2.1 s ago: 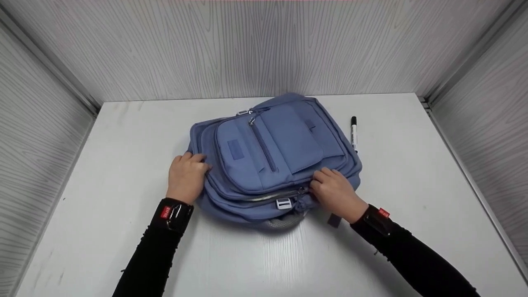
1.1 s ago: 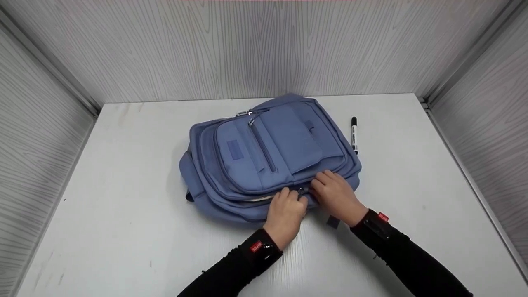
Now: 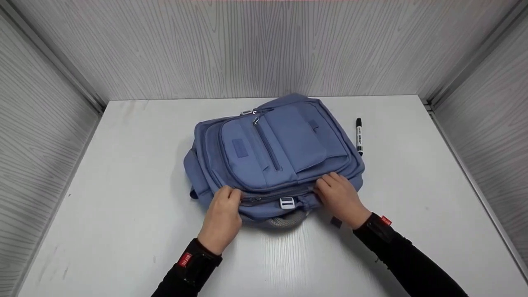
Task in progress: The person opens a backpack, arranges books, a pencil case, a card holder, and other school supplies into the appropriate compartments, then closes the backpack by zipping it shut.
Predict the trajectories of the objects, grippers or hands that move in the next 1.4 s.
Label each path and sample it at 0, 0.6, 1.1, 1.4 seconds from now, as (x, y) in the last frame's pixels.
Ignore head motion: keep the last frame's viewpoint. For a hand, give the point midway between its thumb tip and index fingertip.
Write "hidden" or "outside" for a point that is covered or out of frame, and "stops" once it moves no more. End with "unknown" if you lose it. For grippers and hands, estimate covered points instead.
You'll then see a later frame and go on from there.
left hand: (232, 197) (193, 188) (206, 189) unknown
right hand: (313, 183) (312, 183) (255, 197) unknown

